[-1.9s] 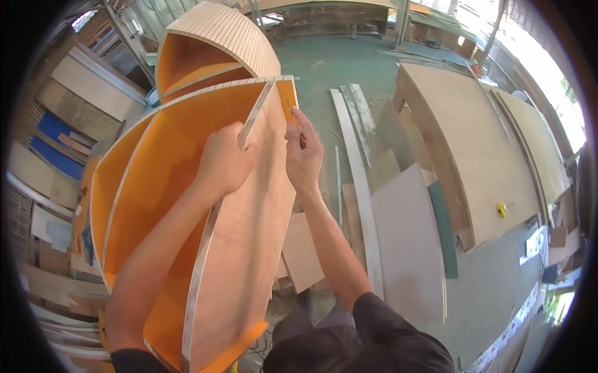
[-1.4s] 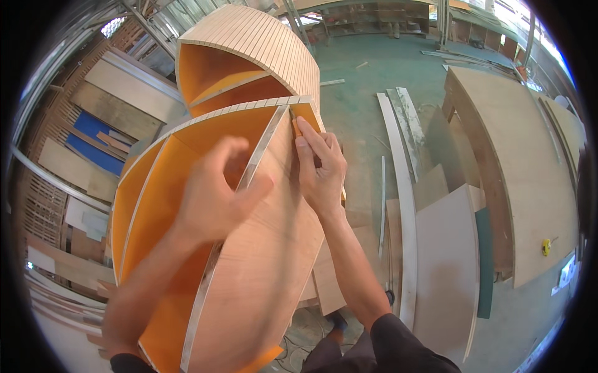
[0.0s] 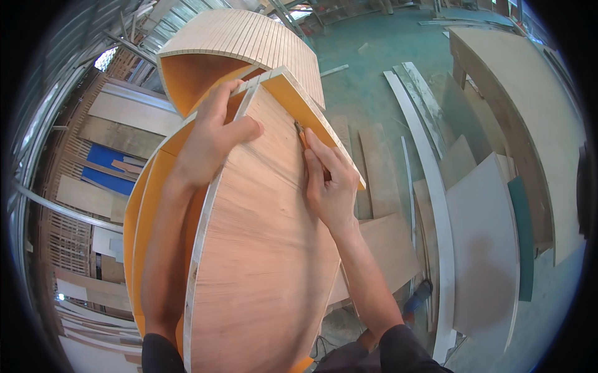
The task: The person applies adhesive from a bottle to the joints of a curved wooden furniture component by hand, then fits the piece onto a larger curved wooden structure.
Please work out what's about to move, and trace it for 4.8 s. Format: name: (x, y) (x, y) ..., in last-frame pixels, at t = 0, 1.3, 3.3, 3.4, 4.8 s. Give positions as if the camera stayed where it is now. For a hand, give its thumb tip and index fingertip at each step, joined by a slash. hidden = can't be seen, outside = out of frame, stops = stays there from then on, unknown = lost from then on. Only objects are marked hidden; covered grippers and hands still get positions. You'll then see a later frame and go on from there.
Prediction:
orange utility knife: (303, 137) (319, 160) (342, 183) (354, 194) (341, 185)
curved plywood cabinet with orange interior: (234, 228) (263, 227) (279, 219) (280, 221) (270, 221)
left hand: (256, 122)/(245, 93) (241, 120)/(241, 84) (244, 117)/(241, 87) (242, 114)/(240, 84) (232, 126)/(227, 87)
right hand: (310, 152)/(308, 131) (323, 173)/(322, 155) (347, 196)/(349, 182) (354, 203)/(355, 190) (345, 199)/(345, 185)

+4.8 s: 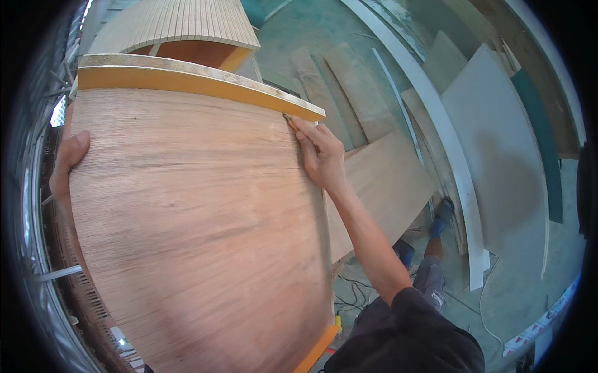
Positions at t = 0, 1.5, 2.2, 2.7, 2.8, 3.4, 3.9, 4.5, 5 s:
orange utility knife: (293, 125) (336, 135) (306, 133) (301, 127) (318, 136) (334, 139) (257, 113) (256, 115) (236, 110)
curved plywood cabinet with orange interior: (196, 214) (199, 219) (197, 225) (198, 223) (195, 232) (195, 216) (178, 224) (188, 242) (183, 237)
left hand: (87, 145)/(93, 98) (88, 131)/(92, 80) (87, 143)/(90, 94) (91, 137)/(96, 92) (92, 127)/(102, 82) (89, 123)/(100, 81) (83, 132)/(95, 85) (88, 126)/(102, 88) (85, 122)/(102, 82)
right hand: (305, 139)/(299, 123) (334, 142)/(331, 130) (317, 144)/(313, 129) (309, 135)/(304, 122) (332, 137)/(329, 127) (329, 138)/(327, 128) (261, 123)/(258, 107) (274, 124)/(268, 110) (257, 120)/(250, 107)

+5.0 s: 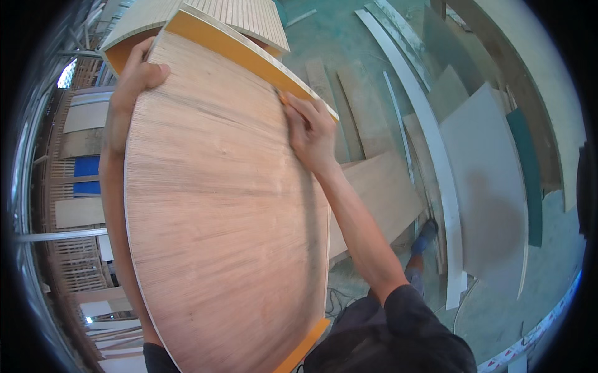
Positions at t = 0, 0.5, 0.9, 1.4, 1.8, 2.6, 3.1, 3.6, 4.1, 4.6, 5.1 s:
orange utility knife: (283, 98) (293, 96) (278, 93) (294, 96) (293, 97) (214, 42) (212, 41) (225, 50) (220, 41) (213, 39) (211, 40)
curved plywood cabinet with orange interior: (222, 191) (232, 189) (225, 194) (192, 200) (185, 199) (171, 208) (171, 207) (173, 213) (179, 219) (175, 211) (172, 210)
left hand: (170, 57)/(178, 34) (167, 64)/(173, 40) (177, 63)/(182, 39) (179, 63)/(186, 40) (181, 60)/(184, 39) (197, 69)/(185, 37) (201, 73)/(195, 63) (192, 63)/(179, 40) (198, 64)/(183, 37) (201, 69)/(197, 64) (195, 67)/(185, 40)
right hand: (298, 111)/(295, 98) (297, 113)/(295, 103) (290, 105)/(285, 92) (298, 107)/(295, 93) (295, 102)/(292, 90) (221, 52)/(217, 35) (219, 50)/(217, 34) (235, 59)/(233, 45) (232, 57)/(228, 39) (220, 49)/(215, 32) (218, 50)/(214, 33)

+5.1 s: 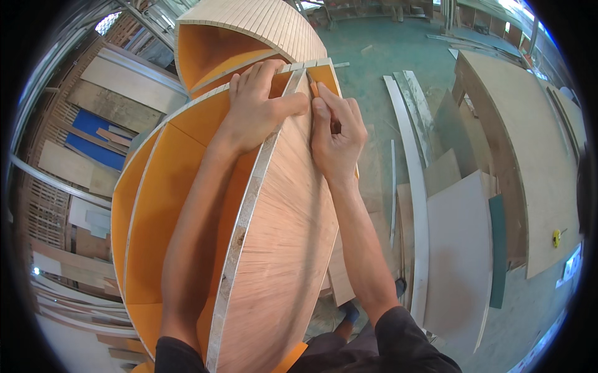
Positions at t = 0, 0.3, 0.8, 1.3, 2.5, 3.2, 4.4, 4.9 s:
orange utility knife: (315, 90) (322, 119) (312, 93) (311, 89) (352, 178) (356, 209) (351, 109) (362, 135)
curved plywood cabinet with orange interior: (224, 216) (220, 221) (223, 222) (222, 224) (232, 226) (229, 226) stops
left hand: (298, 108)/(287, 74) (297, 105)/(282, 71) (292, 102)/(280, 70) (293, 101)/(279, 70) (291, 96)/(282, 70) (290, 99)/(290, 82) (307, 81)/(307, 69) (310, 78)/(306, 64)
right hand: (318, 102)/(319, 87) (329, 133)/(330, 121) (317, 108)/(317, 92) (315, 101)/(317, 86) (349, 178)/(350, 170) (356, 207)/(354, 208) (334, 100)/(329, 97) (347, 111)/(351, 125)

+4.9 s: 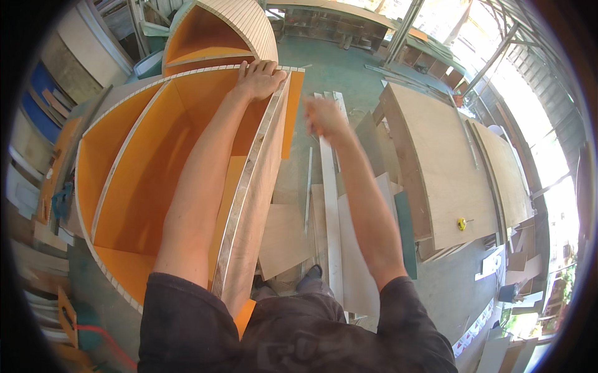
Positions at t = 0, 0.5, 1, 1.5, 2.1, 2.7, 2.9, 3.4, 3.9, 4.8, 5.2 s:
orange utility knife: (309, 117) (292, 99) (286, 86) (285, 126) (283, 114) (292, 182) (292, 205) (345, 246) (310, 95) (350, 153) (357, 186)
curved plywood cabinet with orange interior: (182, 182) (187, 185) (186, 185) (191, 180) (210, 162) (225, 160) (204, 178) (193, 194) (193, 194) (207, 195) (205, 201)
left hand: (282, 77)/(279, 67) (270, 82)/(271, 79) (267, 84)/(268, 80) (265, 81)/(268, 77) (281, 67)/(281, 62) (283, 66)/(283, 60) (275, 63)/(276, 58) (244, 96)/(242, 91) (112, 301)/(94, 289) (91, 271)/(80, 238) (84, 256)/(76, 223)
right hand: (303, 101)/(303, 110) (292, 104)/(294, 92) (289, 93)/(289, 80) (286, 131)/(286, 120) (284, 122)/(287, 110) (285, 181)/(285, 174) (293, 206)/(293, 202) (336, 246)/(336, 257) (300, 91)/(297, 88) (330, 156)/(327, 149) (332, 186)/(331, 178)

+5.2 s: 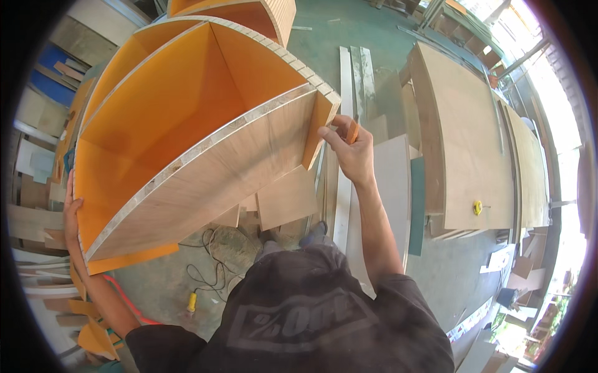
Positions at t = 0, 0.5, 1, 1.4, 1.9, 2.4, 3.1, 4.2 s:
orange utility knife: (352, 131) (356, 145) (347, 198) (341, 191) (339, 191) (336, 197) (336, 197) (340, 186)
curved plywood cabinet with orange interior: (192, 140) (195, 141) (193, 145) (183, 133) (177, 133) (177, 132) (208, 128) (176, 184)
left hand: (79, 199)/(75, 170) (77, 194)/(74, 165) (62, 168)/(61, 149) (271, 210)/(215, 143) (317, 193)/(268, 152) (318, 193)/(267, 154) (316, 201)/(257, 162) (268, 274)/(248, 249)
right hand: (322, 128)/(323, 120) (330, 141)/(327, 133) (316, 190)/(315, 176) (312, 193)/(313, 171) (306, 189)/(310, 180) (307, 191)/(309, 174) (323, 197)/(321, 197) (323, 188)/(320, 189)

